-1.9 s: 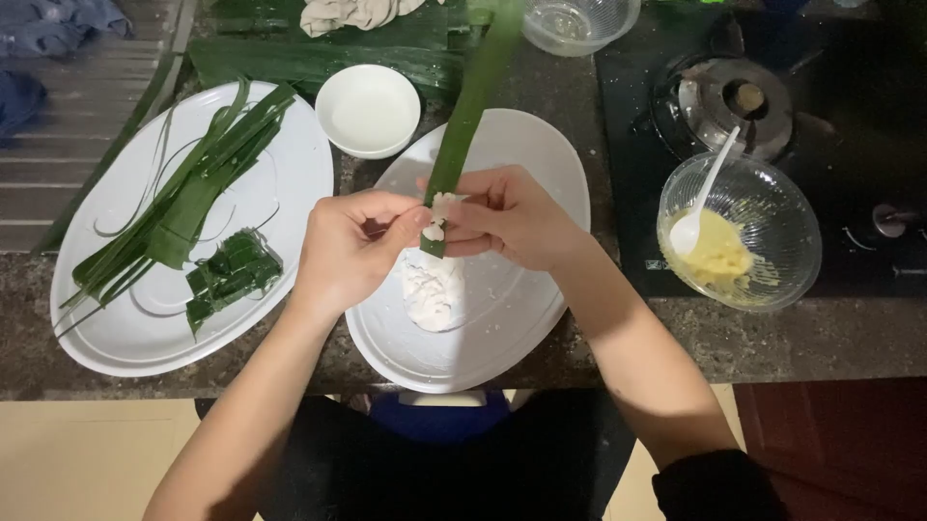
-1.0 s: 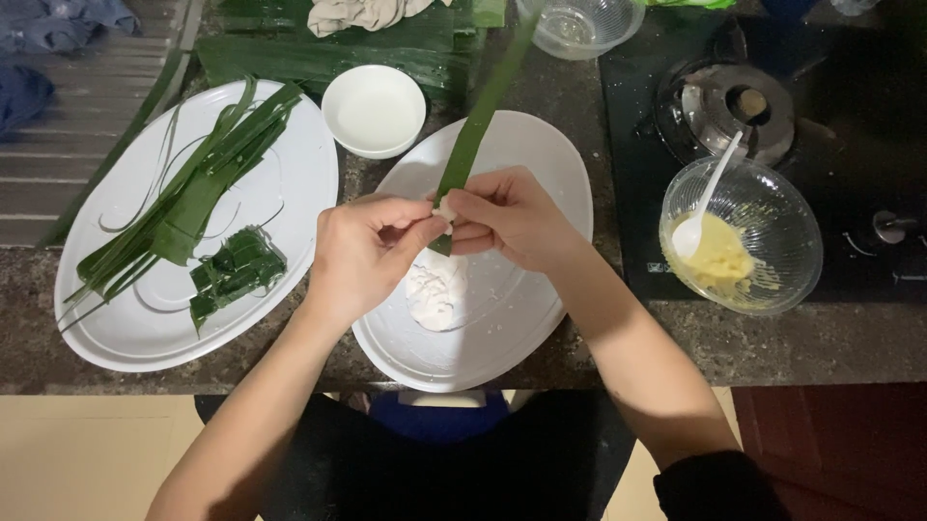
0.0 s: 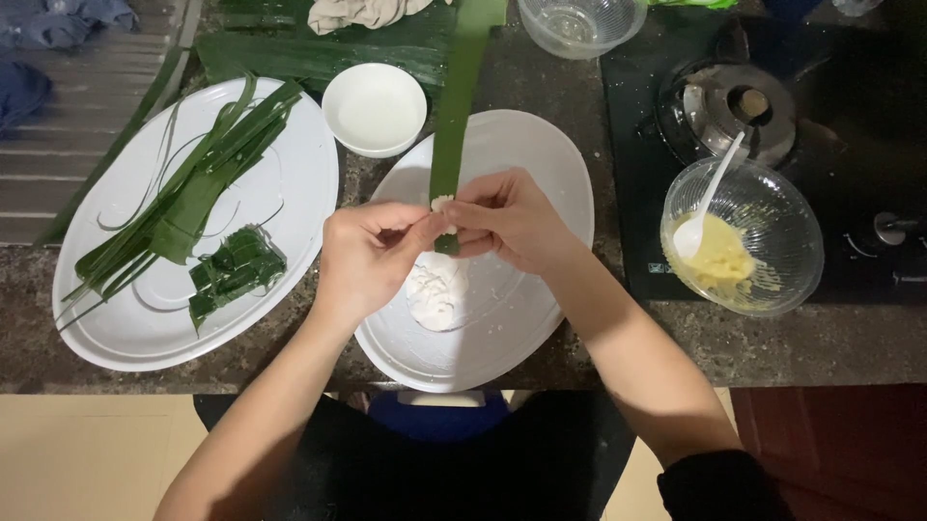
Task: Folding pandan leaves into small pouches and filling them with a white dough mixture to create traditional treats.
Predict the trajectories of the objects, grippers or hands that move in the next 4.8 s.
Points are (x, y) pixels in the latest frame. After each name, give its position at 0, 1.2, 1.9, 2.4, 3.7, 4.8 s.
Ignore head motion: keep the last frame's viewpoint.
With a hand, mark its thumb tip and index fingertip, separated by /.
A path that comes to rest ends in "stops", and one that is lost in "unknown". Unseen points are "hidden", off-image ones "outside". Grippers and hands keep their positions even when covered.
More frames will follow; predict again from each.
long green pandan leaf strip: (452, 124) (459, 128) (463, 123) (470, 115) (471, 121) (486, 122)
small piece of white dough: (443, 211) (437, 208) (445, 203) (462, 193) (460, 180) (476, 165)
left hand: (441, 220)/(442, 230) (430, 211)/(435, 216) (423, 194)/(425, 190) (450, 185)/(458, 175) (458, 171)/(447, 164) (423, 184)/(437, 180)
right hand: (445, 209)/(447, 214) (444, 217)/(442, 214) (452, 209)/(455, 210) (465, 194)/(460, 203) (453, 163)/(446, 177) (471, 151)/(473, 182)

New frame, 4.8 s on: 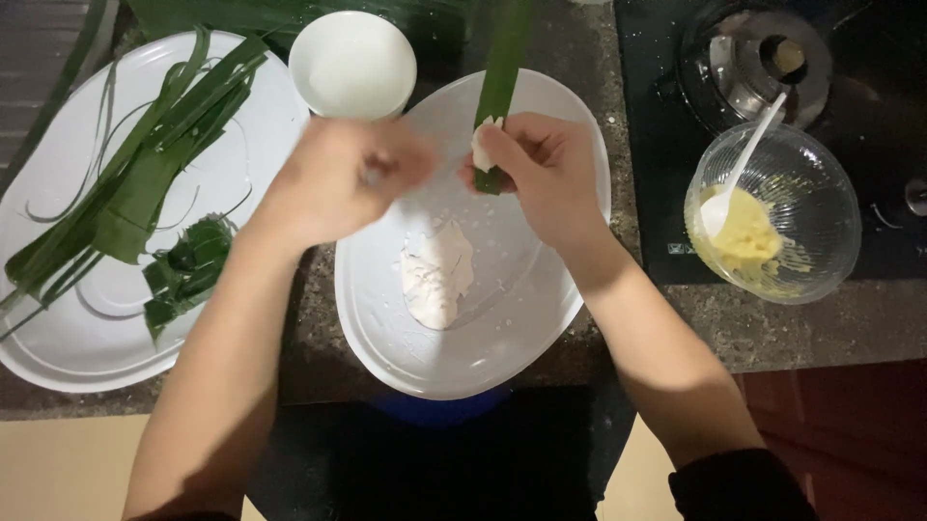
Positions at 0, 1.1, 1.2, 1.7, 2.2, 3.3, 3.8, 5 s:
long green pandan leaf strip: (498, 90) (498, 86) (499, 84) (459, 95) (476, 91) (466, 100) (532, 67) (554, 46)
small piece of white dough: (485, 145) (481, 143) (481, 141) (454, 175) (458, 167) (458, 180) (516, 124) (528, 105)
left hand: (420, 169)/(436, 162) (445, 241)/(433, 243) (440, 238)/(428, 239) (438, 147)/(447, 151) (448, 167)/(456, 161) (450, 159)/(413, 153) (432, 152)/(452, 136) (450, 180)/(480, 189)
right hand: (481, 129)/(481, 166) (479, 124)/(471, 148) (479, 124)/(471, 148) (454, 158)/(456, 174) (460, 160)/(459, 173) (465, 152)/(494, 201) (530, 99)/(511, 132) (547, 81)/(524, 100)

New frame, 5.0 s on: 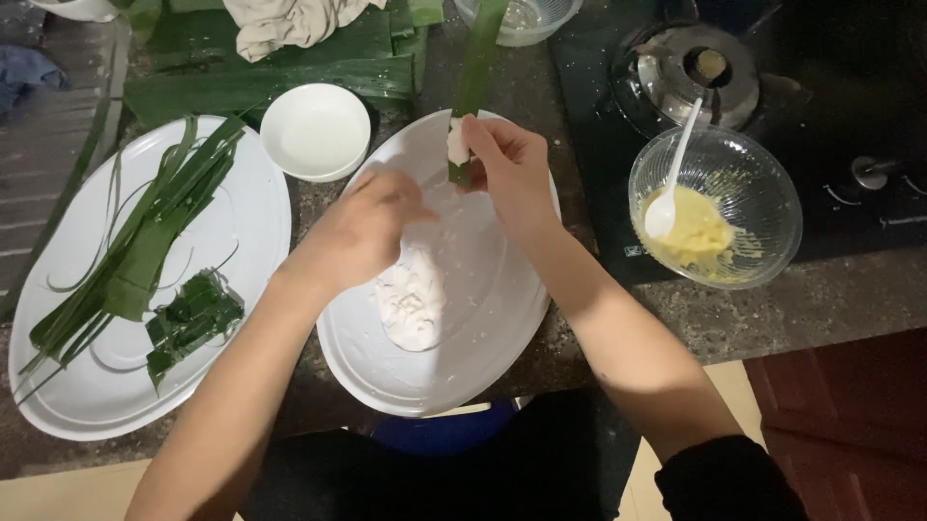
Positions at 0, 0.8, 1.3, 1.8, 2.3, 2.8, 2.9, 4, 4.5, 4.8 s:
long green pandan leaf strip: (469, 90) (467, 90) (461, 99) (462, 104) (454, 118) (453, 131) (452, 133) (451, 139) stops
small piece of white dough: (458, 140) (455, 143) (453, 146) (452, 150) (449, 155) stops
left hand: (403, 213)/(432, 217) (409, 250)/(456, 247) (426, 239)/(439, 231) (395, 259)/(425, 271) (405, 345)/(412, 286) (418, 364)/(408, 294) (419, 363)/(410, 297) (439, 361)/(436, 312) (440, 355)/(443, 299) (433, 341)/(440, 319)
right hand: (468, 119)/(455, 137) (465, 123)/(453, 139) (460, 125)/(450, 143) (456, 129)/(447, 147) (454, 137)/(444, 163) (453, 139)/(445, 170) (451, 139)/(444, 172) (455, 140)/(455, 180) (453, 139)/(449, 179) (454, 142)/(442, 168)

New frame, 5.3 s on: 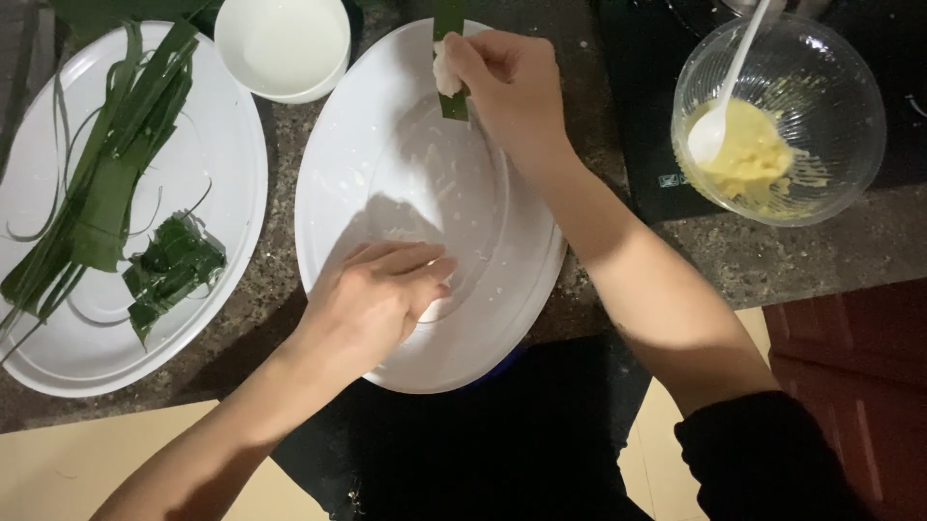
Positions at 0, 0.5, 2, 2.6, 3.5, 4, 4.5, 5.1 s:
long green pandan leaf strip: (449, 38) (433, 38) (362, 23) (393, 21) (394, 28) (415, 14) (370, 35) (368, 35)
small piece of white dough: (446, 67) (434, 73) (397, 117) (409, 95) (416, 100) (424, 87) (395, 115) (396, 106)
left hand: (444, 292)/(447, 269) (424, 310)/(441, 293) (384, 83)/(312, 67) (364, 86)/(365, 45) (427, 138)/(383, 84) (382, 137)/(357, 95) (367, 84)/(370, 84) (371, 83)/(366, 74)
right hand: (451, 42)/(449, 94) (438, 43)/(438, 101) (405, 78)/(400, 120) (419, 70)/(395, 78) (423, 68)/(396, 89) (436, 60)/(422, 81) (407, 85)/(393, 105) (390, 127)/(392, 112)

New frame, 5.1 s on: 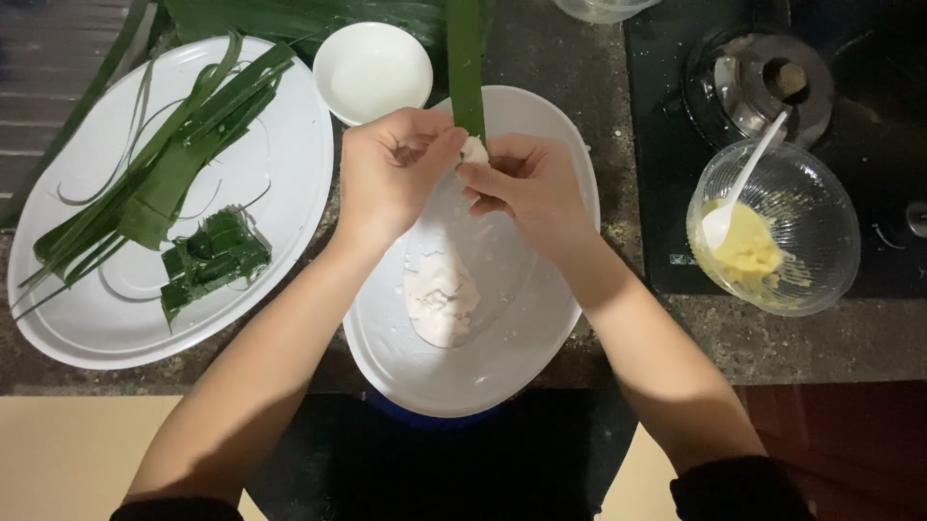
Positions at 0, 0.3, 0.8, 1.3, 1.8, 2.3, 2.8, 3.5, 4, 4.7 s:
long green pandan leaf strip: (466, 95) (455, 92) (439, 86) (433, 84) (419, 90) (421, 87) (431, 85) (420, 93) (439, 96) (485, 85)
small piece of white dough: (474, 155) (479, 148) (480, 141) (486, 138) (488, 143) (480, 134) (474, 134) (479, 142) (480, 148) (482, 135)
left hand: (461, 133)/(460, 125) (462, 136)/(459, 130) (449, 134)/(449, 129) (458, 130)/(439, 150) (471, 148)/(437, 124) (463, 134)/(411, 118) (476, 152)/(436, 131) (455, 139)/(465, 131) (454, 138)/(467, 133) (318, 77)/(341, 80)
right hand: (464, 170)/(464, 159) (468, 164)/(474, 150) (467, 164)/(475, 131) (483, 155)/(502, 87) (485, 158)/(488, 123) (510, 142)/(492, 107) (500, 147)/(488, 114) (498, 149)/(487, 119) (514, 138)/(479, 128) (493, 138)/(480, 128)

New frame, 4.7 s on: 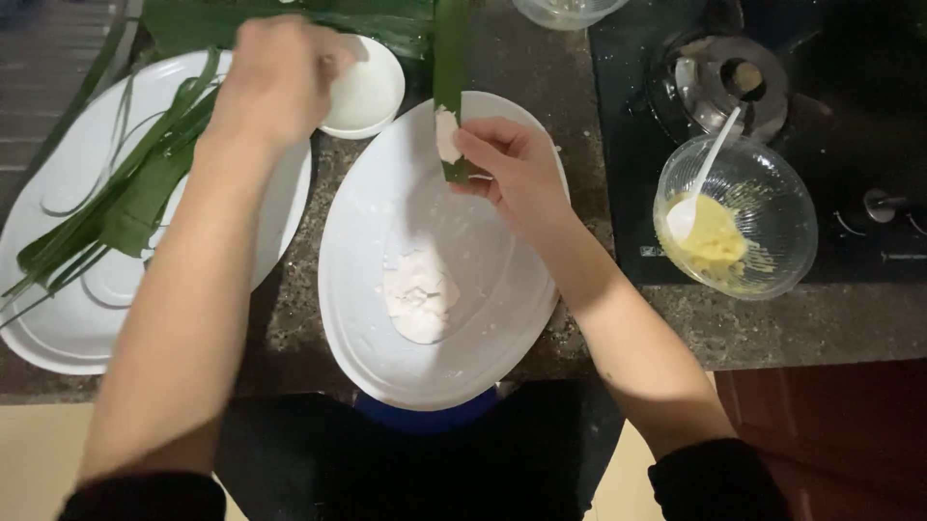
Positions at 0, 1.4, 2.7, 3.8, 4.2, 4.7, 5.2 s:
long green pandan leaf strip: (448, 87) (471, 69) (461, 87) (470, 86) (469, 85) (481, 92) (452, 94)
small piece of white dough: (448, 135) (460, 130) (459, 138) (459, 122) (460, 121) (468, 132) (455, 137)
left hand: (291, 84)/(312, 87) (372, 61)/(352, 59) (395, 113)/(405, 121) (401, 126)/(410, 128) stops
right hand: (457, 136)/(446, 127) (469, 130)/(467, 109) (470, 115)/(455, 160) (458, 140)/(462, 111) (461, 137)/(462, 120) (464, 137)/(500, 138) (466, 130)/(454, 138)

